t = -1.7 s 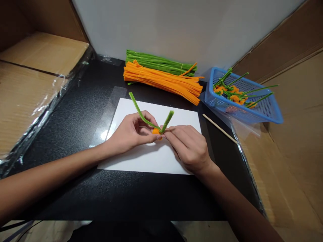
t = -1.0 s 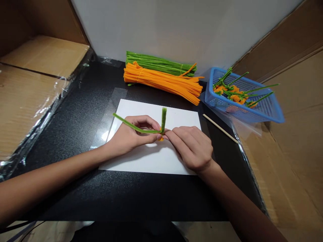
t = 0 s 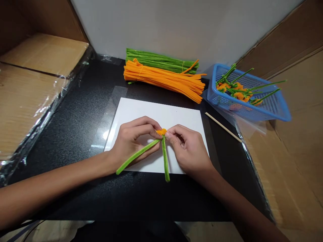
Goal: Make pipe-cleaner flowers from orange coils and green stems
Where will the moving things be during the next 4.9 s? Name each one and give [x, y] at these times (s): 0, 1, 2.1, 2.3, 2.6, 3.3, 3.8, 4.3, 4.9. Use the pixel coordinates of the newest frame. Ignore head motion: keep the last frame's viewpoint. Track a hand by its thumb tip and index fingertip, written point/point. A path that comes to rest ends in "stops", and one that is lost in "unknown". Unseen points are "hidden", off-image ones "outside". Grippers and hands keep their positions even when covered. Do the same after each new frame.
orange pipe-cleaner flower with green stem: [163, 136] [161, 131] [164, 136] [165, 137] [163, 138] [167, 143] [163, 134] [164, 135] [160, 138]
left hand: [163, 141]/[161, 140] [165, 138]/[158, 133] [156, 139]/[163, 143] [154, 141]/[163, 144] [155, 142]/[162, 142] [166, 149]/[167, 142] [163, 137]/[159, 135] [157, 139]/[170, 139] [151, 141]/[160, 149]
right hand: [166, 132]/[165, 141] [167, 133]/[162, 130] [163, 142]/[164, 136] [164, 138]/[168, 138] [164, 137]/[166, 135] [165, 139]/[170, 133] [165, 134]/[167, 132] [166, 134]/[166, 129] [162, 139]/[163, 133]

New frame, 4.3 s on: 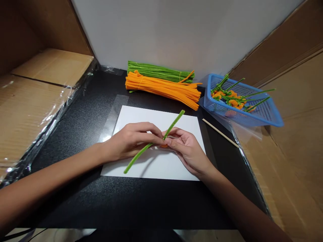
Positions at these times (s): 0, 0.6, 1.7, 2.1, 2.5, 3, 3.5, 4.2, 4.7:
left hand: [157, 145]/[169, 145] [151, 148]/[160, 155] [158, 143]/[158, 145] [158, 143]/[157, 144] [160, 144]/[162, 143] [159, 141]/[160, 140] [159, 140]/[158, 140] [163, 144]/[164, 143] [167, 147]/[163, 156]
right hand: [165, 141]/[165, 136] [162, 145]/[162, 140] [160, 147]/[164, 141] [159, 149]/[162, 139] [165, 139]/[165, 138] [166, 139]/[163, 133] [166, 141]/[164, 140] [172, 143]/[169, 140] [170, 147]/[164, 145]

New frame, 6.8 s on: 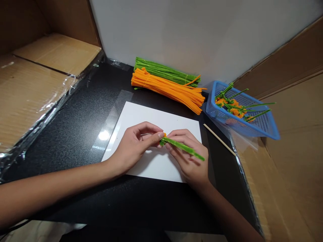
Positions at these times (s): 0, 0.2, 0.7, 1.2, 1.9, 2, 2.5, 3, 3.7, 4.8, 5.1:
left hand: [168, 136]/[163, 134] [168, 136]/[164, 134] [171, 141]/[167, 138] [171, 138]/[165, 136] [168, 140]/[164, 132] [169, 142]/[164, 134] [170, 141]/[159, 138] [170, 144]/[160, 139] [169, 140]/[163, 136] [171, 143]/[161, 141] [171, 142]/[162, 140]
right hand: [167, 144]/[162, 143] [170, 140]/[167, 141] [170, 143]/[164, 129] [169, 142]/[167, 135] [170, 140]/[163, 137] [170, 138]/[164, 137] [169, 140]/[166, 134] [169, 144]/[162, 140] [171, 145]/[166, 140] [170, 146]/[165, 145] [171, 144]/[163, 143]

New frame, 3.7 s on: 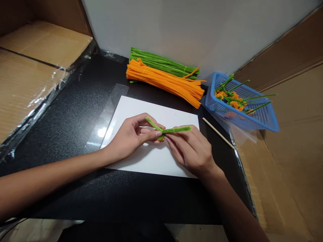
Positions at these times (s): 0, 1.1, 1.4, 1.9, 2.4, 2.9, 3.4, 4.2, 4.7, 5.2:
left hand: [165, 134]/[159, 130] [167, 137]/[157, 136] [167, 136]/[158, 135] [162, 135]/[158, 136] [158, 137]/[164, 139] [156, 141]/[166, 145] [160, 136]/[160, 134] [159, 145]/[163, 145] [159, 137]/[160, 137] [159, 140]/[161, 139]
right hand: [168, 139]/[162, 134] [167, 140]/[162, 140] [167, 139]/[159, 137] [166, 137]/[163, 138] [164, 137]/[163, 139] [163, 138]/[164, 144] [166, 134]/[164, 138] [167, 137]/[167, 141] [165, 135]/[164, 137] [164, 138]/[164, 142]

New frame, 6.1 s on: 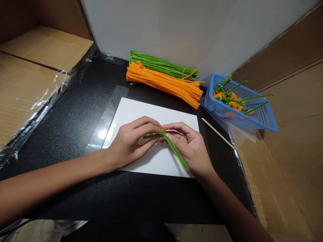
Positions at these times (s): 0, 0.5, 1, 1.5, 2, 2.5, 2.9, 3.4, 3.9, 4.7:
orange pipe-cleaner flower with green stem: [164, 132] [166, 137] [164, 140] [164, 140] [165, 140] [164, 135] [164, 137] [162, 136] [162, 136] [165, 136]
left hand: [160, 138]/[165, 135] [154, 144]/[165, 147] [156, 146]/[158, 151] [159, 141]/[159, 141] [161, 140]/[158, 140] [162, 139]/[161, 138] [160, 140]/[167, 140] [157, 139]/[163, 143] [159, 139]/[161, 140] [162, 138]/[163, 139]
right hand: [165, 134]/[163, 128] [169, 134]/[165, 132] [167, 139]/[160, 138] [167, 143]/[161, 138] [164, 146]/[160, 135] [165, 140]/[165, 130] [164, 138]/[164, 138] [163, 139]/[165, 137] [165, 142]/[162, 140] [166, 141]/[163, 135]

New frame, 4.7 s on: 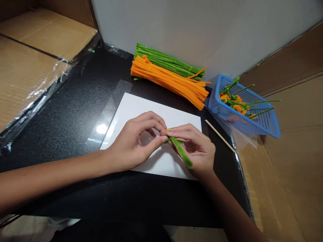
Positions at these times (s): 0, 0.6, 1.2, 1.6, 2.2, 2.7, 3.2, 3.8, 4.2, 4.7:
orange pipe-cleaner flower with green stem: [170, 136] [166, 141] [168, 140] [169, 141] [171, 146] [170, 148] [175, 137] [170, 135] [165, 139] [166, 137]
left hand: [167, 138]/[168, 139] [162, 141]/[167, 141] [165, 142]/[169, 141] [162, 143]/[167, 141] [164, 145]/[168, 142] [170, 146]/[163, 158] [176, 136]/[172, 137] [172, 142]/[169, 133] [168, 145]/[169, 136] [168, 145]/[162, 141]
right hand: [171, 142]/[168, 135] [172, 144]/[164, 139] [170, 140]/[170, 140] [170, 138]/[170, 141] [173, 146]/[171, 147] [173, 161]/[161, 162] [179, 136]/[176, 137] [172, 137]/[174, 141] [171, 137]/[171, 143] [167, 136]/[168, 140]

